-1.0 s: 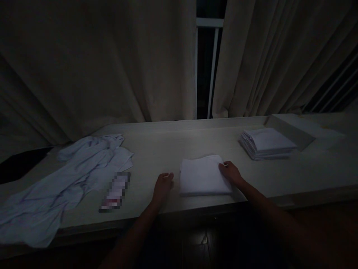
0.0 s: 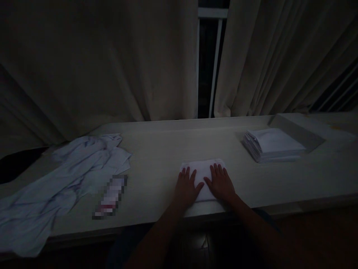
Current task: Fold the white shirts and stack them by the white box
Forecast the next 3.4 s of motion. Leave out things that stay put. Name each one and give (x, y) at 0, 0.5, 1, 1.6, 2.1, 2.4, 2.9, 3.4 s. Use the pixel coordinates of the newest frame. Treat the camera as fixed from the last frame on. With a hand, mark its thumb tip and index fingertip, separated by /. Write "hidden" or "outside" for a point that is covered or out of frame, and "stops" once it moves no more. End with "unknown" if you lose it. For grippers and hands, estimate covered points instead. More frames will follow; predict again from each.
left hand: (203, 184)/(195, 171) (203, 179)/(194, 166) (202, 179)/(193, 168) (191, 183)/(183, 172) (180, 181)/(180, 178) (181, 182)/(181, 180) (182, 185)/(179, 181) (192, 221)/(187, 202)
right hand: (206, 179)/(212, 166) (205, 180)/(208, 167) (202, 173)/(202, 165) (201, 174)/(202, 165) (201, 174)/(202, 165) (195, 179)/(196, 167) (188, 185)/(185, 175) (195, 186)/(194, 172)

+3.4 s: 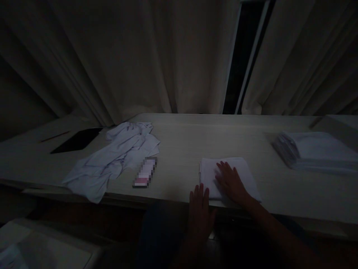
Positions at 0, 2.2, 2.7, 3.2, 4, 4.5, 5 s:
folded white shirt: (227, 179) (228, 179) (228, 179) (228, 179) (228, 183) (230, 202) (224, 190)
left hand: (212, 208)/(210, 190) (206, 208)/(209, 193) (205, 208)/(209, 193) (205, 208)/(209, 193) (208, 202)/(216, 197) (203, 160)/(201, 162) (194, 178)/(191, 176)

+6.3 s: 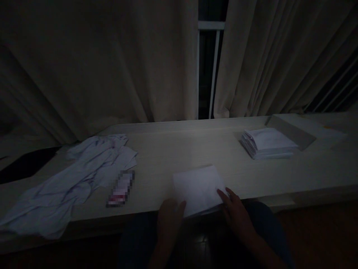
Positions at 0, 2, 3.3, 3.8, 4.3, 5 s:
folded white shirt: (200, 191) (203, 187) (197, 187) (212, 194) (211, 196) (206, 194)
left hand: (183, 201)/(179, 206) (177, 184)/(178, 184) (163, 196)/(166, 191) (195, 207)/(196, 204) (197, 209)/(194, 211) (195, 211)/(190, 211)
right hand: (226, 206)/(219, 191) (222, 187)/(218, 177) (211, 167)/(206, 165) (225, 181)/(222, 185) (226, 182)/(223, 188) (227, 192)/(222, 188)

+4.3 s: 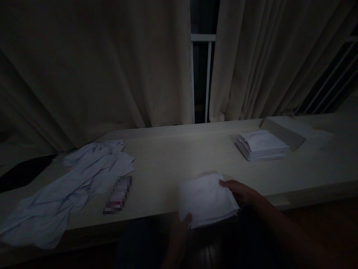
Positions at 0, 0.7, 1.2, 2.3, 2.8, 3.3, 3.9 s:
folded white shirt: (206, 199) (202, 197) (203, 197) (202, 190) (217, 176) (208, 160) (205, 176)
left hand: (193, 212)/(190, 214) (190, 213)/(187, 214) (182, 206)/(179, 206) (187, 184)/(184, 180) (204, 174)/(202, 175) (193, 162)/(191, 156) (196, 185)/(198, 173)
right hand: (220, 184)/(218, 190) (222, 194)/(217, 191) (223, 191)/(219, 190) (224, 183)/(222, 183) (241, 175)/(236, 173) unknown

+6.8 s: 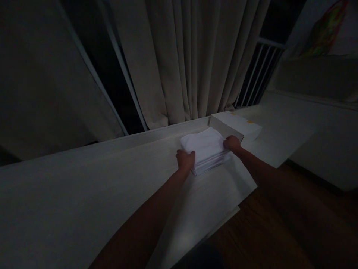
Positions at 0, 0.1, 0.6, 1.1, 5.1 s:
folded white shirt: (204, 143) (204, 144) (202, 149) (208, 149) (208, 149)
left hand: (196, 150)/(186, 146) (197, 147)/(188, 141) (207, 156)/(197, 147) (183, 196)/(177, 180) outside/(62, 255)
right hand: (221, 140)/(222, 138) (217, 137)/(219, 132) (206, 146)/(208, 140) (202, 145)/(205, 136) unknown

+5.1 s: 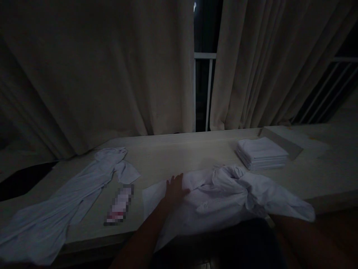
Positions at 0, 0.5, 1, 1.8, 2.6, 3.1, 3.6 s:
white collared button-up shirt: (218, 198) (222, 203) (209, 204) (217, 209) (221, 200) (263, 148) (210, 193)
left hand: (188, 190)/(183, 177) (160, 167)/(157, 165) (162, 189)/(153, 186) unknown

